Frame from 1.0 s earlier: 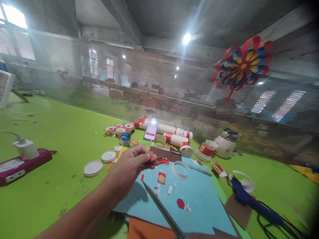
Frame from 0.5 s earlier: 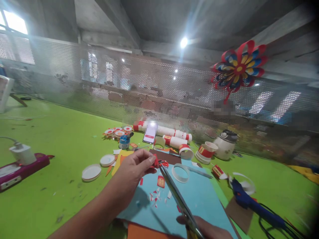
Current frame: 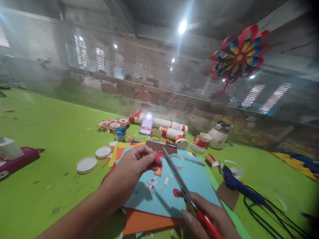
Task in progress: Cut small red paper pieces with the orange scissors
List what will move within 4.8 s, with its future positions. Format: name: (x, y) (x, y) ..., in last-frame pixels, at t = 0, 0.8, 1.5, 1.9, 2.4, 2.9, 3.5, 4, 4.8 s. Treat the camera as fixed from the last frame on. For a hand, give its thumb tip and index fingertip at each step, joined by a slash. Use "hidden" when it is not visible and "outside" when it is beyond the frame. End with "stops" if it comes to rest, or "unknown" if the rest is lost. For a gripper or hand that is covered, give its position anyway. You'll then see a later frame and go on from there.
orange-handled scissors: (189, 201) (196, 197) (182, 228) (177, 219) stops
small red paper piece: (158, 161) (158, 159) (155, 161) (162, 180) (165, 182) (165, 187) (164, 189) (164, 189) (166, 185)
left hand: (159, 153)/(156, 160) (162, 156)/(155, 161) (158, 157)/(155, 159) (165, 174)/(163, 177) (168, 178)/(164, 183) (169, 183)/(164, 187) (168, 187)/(165, 192) (168, 188)/(165, 192) (171, 183)/(167, 189)
right hand: (183, 208)/(177, 193) (198, 205)/(194, 190) outside/(181, 219) (179, 180)/(175, 179) (177, 193)/(168, 192) (173, 194)/(166, 197) (172, 195)/(169, 205) (173, 197)/(166, 203) (172, 192)/(165, 194)

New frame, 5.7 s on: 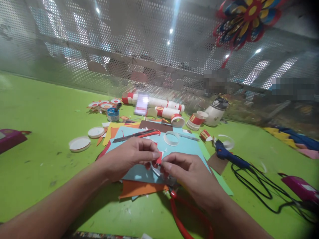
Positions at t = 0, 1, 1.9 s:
orange-handled scissors: (171, 187) (171, 187) (168, 181)
small red paper piece: (159, 159) (159, 161) (152, 148)
left hand: (163, 157)/(159, 162) (163, 158)/(160, 164) (156, 146)/(153, 149)
right hand: (163, 163)/(161, 173) (160, 163)/(160, 175) (169, 177)/(166, 177)

